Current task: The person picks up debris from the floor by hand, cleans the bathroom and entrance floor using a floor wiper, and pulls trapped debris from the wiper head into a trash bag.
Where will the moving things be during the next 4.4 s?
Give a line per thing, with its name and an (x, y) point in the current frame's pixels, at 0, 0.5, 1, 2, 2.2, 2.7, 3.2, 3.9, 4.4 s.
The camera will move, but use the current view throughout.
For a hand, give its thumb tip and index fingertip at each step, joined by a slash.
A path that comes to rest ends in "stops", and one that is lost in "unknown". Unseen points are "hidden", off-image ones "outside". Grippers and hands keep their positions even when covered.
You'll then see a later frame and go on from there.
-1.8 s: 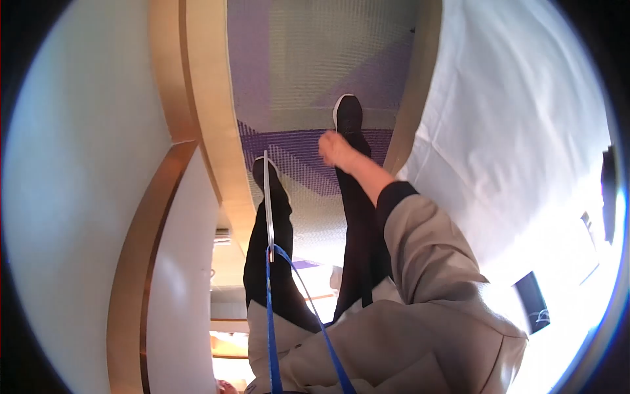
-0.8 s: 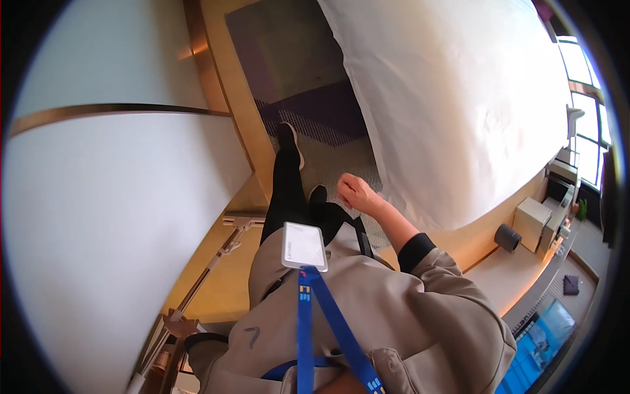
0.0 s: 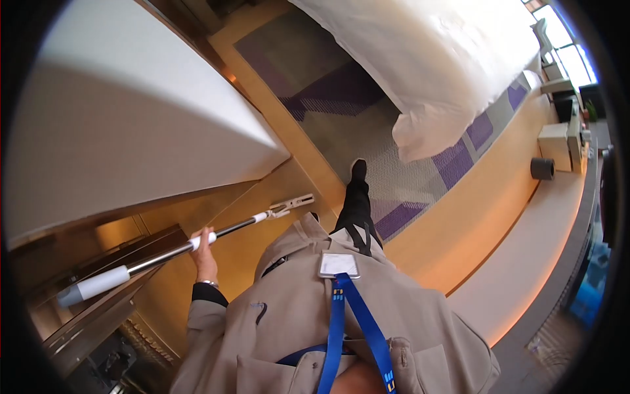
floor wiper with white and silver pole: (202, 241) (209, 239) (301, 314) (262, 375) outside (192, 366) (161, 282) (113, 119) (134, 149)
left hand: (205, 230)/(205, 229) (227, 237)/(224, 237) (304, 317)/(303, 314) (276, 362)/(276, 359) (271, 386)/(271, 383) (219, 359)/(222, 358) (182, 295)/(185, 293) (125, 128)/(126, 126) (146, 159)/(146, 159)
right hand: (385, 263)/(384, 266) (334, 332)/(333, 335) outside outside outside outside (192, 374)/(199, 375) (118, 155)/(123, 151) (129, 198)/(139, 189)

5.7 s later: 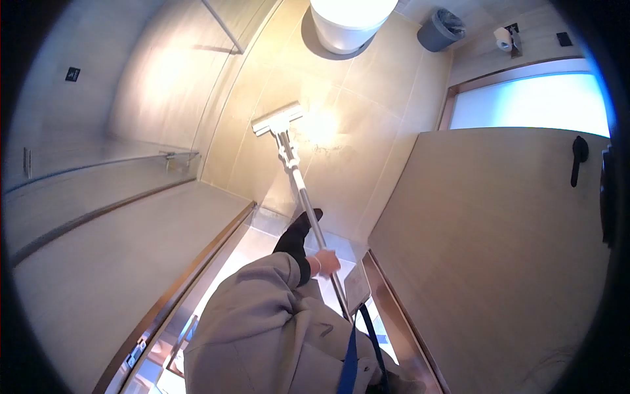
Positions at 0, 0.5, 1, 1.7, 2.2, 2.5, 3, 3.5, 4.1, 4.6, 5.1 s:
floor wiper with white and silver pole: (325, 251) (285, 167) (287, 247) (330, 295) (330, 315) (334, 307) (302, 344) (268, 393) (276, 386) (236, 390) outside
left hand: (330, 266)/(330, 264) (292, 191)/(296, 186) (299, 259)/(299, 257) (331, 310)/(333, 305) (327, 330)/(329, 325) (327, 316)/(329, 312) (295, 337)/(298, 332) (261, 389)/(264, 385) (271, 365)/(272, 363) (234, 369)/(236, 368) (229, 382)/(229, 382)
right hand: (363, 346)/(369, 339) (318, 291)/(326, 285) (341, 347)/(350, 341) (344, 385)/(350, 383) outside outside outside outside outside outside outside

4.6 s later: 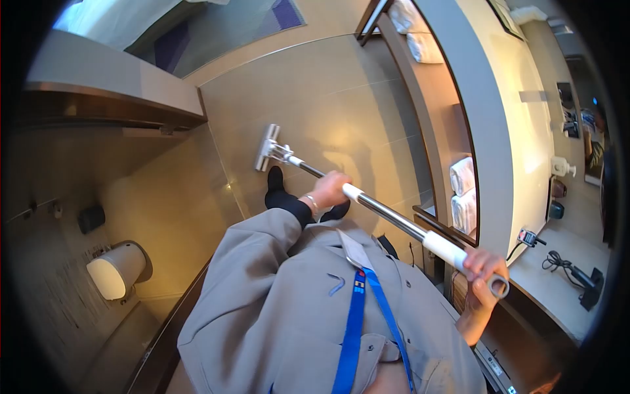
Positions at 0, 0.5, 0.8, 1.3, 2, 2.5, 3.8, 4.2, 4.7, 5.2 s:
floor wiper with white and silver pole: (350, 191) (439, 168) (400, 87) (432, 210) (420, 317) (416, 227) (434, 366) (471, 357) (458, 353) (458, 353)
black walkie-talkie: (529, 237) (529, 237) (529, 237) (529, 237) (529, 237) (529, 237) (529, 237) (529, 238) (476, 340) (438, 360)
left hand: (350, 191)/(346, 189) (416, 173)/(416, 172) (387, 99)/(389, 97) (417, 215)/(418, 209) (411, 316)/(411, 310) (406, 242)/(409, 241) (475, 294)/(481, 284) (524, 248)/(536, 229) (468, 338)/(477, 332) (439, 363)/(444, 352)
right hand: (475, 280)/(482, 276) (531, 283)/(525, 282) (467, 176)/(472, 178) (478, 310)/(480, 310) (450, 387)/(452, 391) (396, 326)/(411, 313) outside outside (465, 357)/(479, 353) (430, 368)/(438, 361)

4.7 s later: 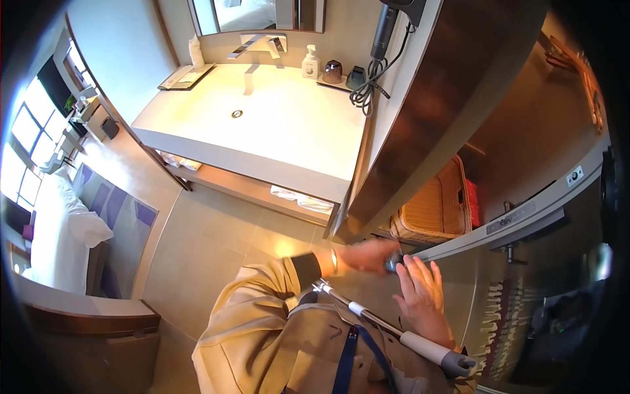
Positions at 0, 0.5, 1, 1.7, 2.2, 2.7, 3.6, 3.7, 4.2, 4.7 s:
floor wiper with white and silver pole: (356, 308) (356, 308) (332, 249) (424, 324) (486, 363) (486, 363) (486, 363) (486, 363) (442, 334) (182, 268)
black walkie-talkie: (394, 262) (415, 323) (418, 349) (418, 355) (417, 371) (413, 379) (413, 355) (412, 355) (420, 348) (355, 314)
left hand: (391, 272)/(398, 252) (405, 328)/(414, 309) (326, 226)/(320, 230) (377, 299)/(375, 304) (409, 363)/(413, 361) (411, 356)/(414, 358) (422, 351)/(421, 348) (420, 353)/(421, 351) (358, 324)/(363, 322) (250, 256)/(244, 269)
right hand: (400, 295)/(401, 271) (417, 340)/(423, 322) (416, 362)/(417, 344) (413, 361)/(414, 352) (416, 372)/(409, 364) (419, 374)/(409, 370) (411, 369)/(412, 369) (411, 369)/(412, 370) (423, 343)/(420, 332) (332, 274)/(326, 262)

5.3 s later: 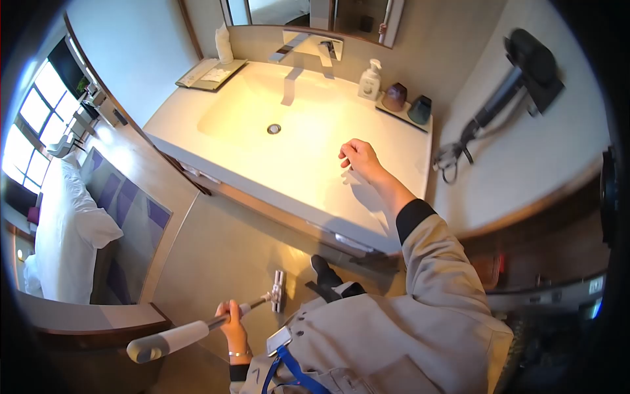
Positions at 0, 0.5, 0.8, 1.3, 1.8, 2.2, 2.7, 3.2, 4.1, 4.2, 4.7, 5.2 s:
floor wiper with white and silver pole: (236, 312) (232, 240) (236, 223) (235, 225) (229, 229) (223, 232) (230, 224) (231, 243) (224, 256) (224, 257) outside outside
left hand: (233, 302)/(234, 313) (211, 279)/(216, 288) (213, 269)/(221, 273) (204, 264)/(213, 268) (204, 271)/(213, 275) (202, 277)/(209, 279) (210, 270)/(215, 274) (206, 277)/(211, 282) (200, 288)/(205, 296) (200, 286)/(205, 295) (313, 300)/(307, 300) (372, 340)/(366, 339)
right hand: (345, 147)/(343, 154) (336, 49)/(340, 64) (332, 49)/(337, 62) (336, 30)/(341, 35) (367, 19)/(375, 26) (336, 57)/(340, 61) (328, 66)/(331, 58) (334, 72)/(328, 59) (320, 88)/(318, 84) (306, 95)/(309, 93) (339, 313)/(325, 330) (438, 368)/(426, 368)

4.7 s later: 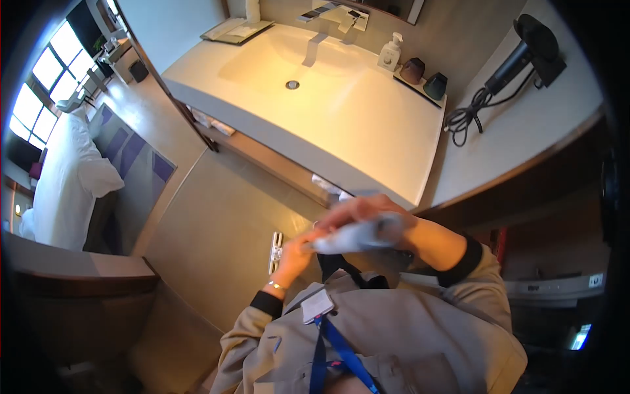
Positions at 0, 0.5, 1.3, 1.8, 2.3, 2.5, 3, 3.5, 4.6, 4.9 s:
floor wiper with white and silver pole: (307, 246) (359, 310) (243, 269) (221, 224) (221, 207) (221, 208) (227, 226) (336, 295) (448, 355) (396, 326)
left hand: (312, 247)/(306, 246) (367, 304)/(361, 302) (246, 253)/(246, 266) (194, 221)/(198, 234) (191, 207)/(197, 217) (192, 208)/(198, 218) (211, 219)/(212, 231) (351, 283)/(342, 282) (444, 354)/(442, 351) (390, 323)/(391, 319)
right hand: (355, 205)/(333, 240) (440, 333)/(426, 334) (358, 220)/(353, 215) (344, 40)/(348, 42) (342, 28)/(341, 32) (342, 28)/(343, 33) (327, 50)/(327, 56) (407, 300)/(386, 312) (505, 385)/(503, 369) (446, 376)/(446, 359)

